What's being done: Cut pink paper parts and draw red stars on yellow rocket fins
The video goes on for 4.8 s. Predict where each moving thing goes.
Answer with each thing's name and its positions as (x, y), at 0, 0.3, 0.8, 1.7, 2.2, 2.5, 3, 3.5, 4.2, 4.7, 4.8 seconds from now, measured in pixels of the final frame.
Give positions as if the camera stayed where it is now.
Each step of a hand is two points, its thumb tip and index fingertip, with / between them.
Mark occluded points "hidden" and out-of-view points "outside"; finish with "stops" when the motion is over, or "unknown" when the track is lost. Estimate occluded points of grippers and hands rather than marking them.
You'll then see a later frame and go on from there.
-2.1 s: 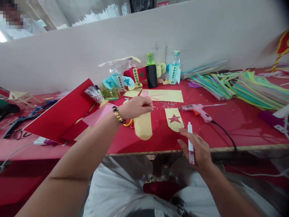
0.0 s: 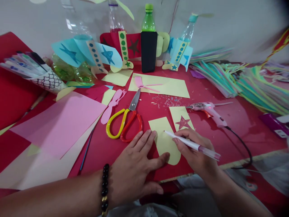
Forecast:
white and pink marker pen: (193, 145) (193, 145) (193, 144) (193, 145) (196, 156) (194, 147) (195, 148) (210, 157) (198, 158) (196, 158) (193, 158)
right hand: (176, 139)/(177, 138) (176, 139)/(176, 137) (176, 139)/(176, 137) (176, 140)/(176, 139) (178, 151)/(178, 152) (178, 139)/(177, 138) (179, 141)/(179, 140) (187, 148)/(190, 153) (178, 152)/(178, 153) (177, 152)/(177, 153) (176, 154)/(174, 153)

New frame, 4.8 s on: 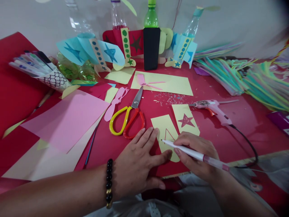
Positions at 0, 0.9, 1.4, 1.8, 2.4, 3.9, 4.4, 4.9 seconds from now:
white and pink marker pen: (196, 155) (207, 146) (207, 146) (206, 152) (203, 161) (194, 156) (191, 157) (205, 158)
right hand: (178, 150)/(176, 150) (188, 135)/(188, 139) (189, 136)/(189, 140) (185, 142)/(187, 146) (180, 153)/(182, 156) (176, 152)/(173, 149) (175, 154)/(171, 151) (184, 151)/(185, 151)

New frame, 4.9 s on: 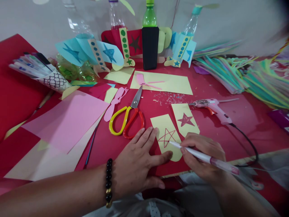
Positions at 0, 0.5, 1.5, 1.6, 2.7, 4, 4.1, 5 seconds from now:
white and pink marker pen: (204, 157) (217, 158) (198, 146) (200, 147) (211, 154) (198, 145) (198, 146) (194, 155)
right hand: (184, 150)/(184, 150) (192, 147)/(195, 151) (182, 140)/(181, 139) (183, 141)/(182, 141) (187, 145)/(187, 146) (181, 139)/(181, 139) (181, 139)/(181, 139) (176, 152)/(174, 149)

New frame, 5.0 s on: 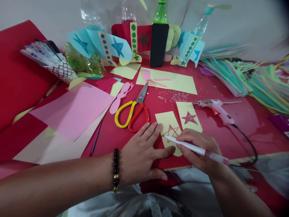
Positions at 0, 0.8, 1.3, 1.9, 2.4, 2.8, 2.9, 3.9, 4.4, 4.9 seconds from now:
white and pink marker pen: (198, 150) (197, 150) (199, 152) (198, 149) (200, 150) (201, 149) (200, 149) (197, 150) (197, 150) (202, 146)
right hand: (180, 146)/(178, 143) (181, 145)/(180, 144) (181, 145)/(180, 143) (182, 143)/(181, 142) (182, 143)/(182, 142) (182, 143)/(182, 142) (182, 143)/(182, 142) (180, 147)/(178, 143) (180, 147)/(178, 144) (184, 139)/(184, 139)

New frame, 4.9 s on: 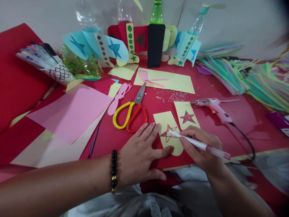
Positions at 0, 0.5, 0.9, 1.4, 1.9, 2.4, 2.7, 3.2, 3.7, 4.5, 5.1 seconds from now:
white and pink marker pen: (200, 145) (199, 145) (201, 143) (201, 146) (199, 144) (202, 150) (202, 147) (205, 150) (203, 145) (200, 146) (205, 148)
right hand: (182, 139)/(182, 138) (182, 139)/(181, 138) (183, 137)/(183, 136) (182, 139)/(182, 138) (183, 140)/(182, 139) (182, 145)/(182, 144) (183, 143)/(183, 142) (185, 146)/(185, 145) (184, 139)/(184, 139) stops

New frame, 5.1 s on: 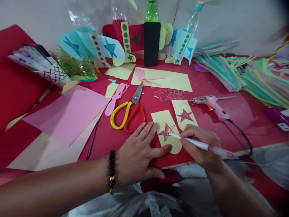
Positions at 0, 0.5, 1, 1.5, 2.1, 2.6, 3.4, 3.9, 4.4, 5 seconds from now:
white and pink marker pen: (202, 145) (198, 141) (198, 141) (202, 142) (201, 142) (203, 148) (202, 152) (205, 151) (203, 155) (204, 146)
right hand: (182, 138)/(181, 138) (181, 135)/(181, 136) (181, 134)/(182, 135) (182, 135)/(183, 136) (183, 137)/(183, 138) (182, 144)/(183, 144) (183, 149)/(180, 147) (185, 146)/(184, 145) (184, 152)/(182, 150) (185, 139)/(185, 140)

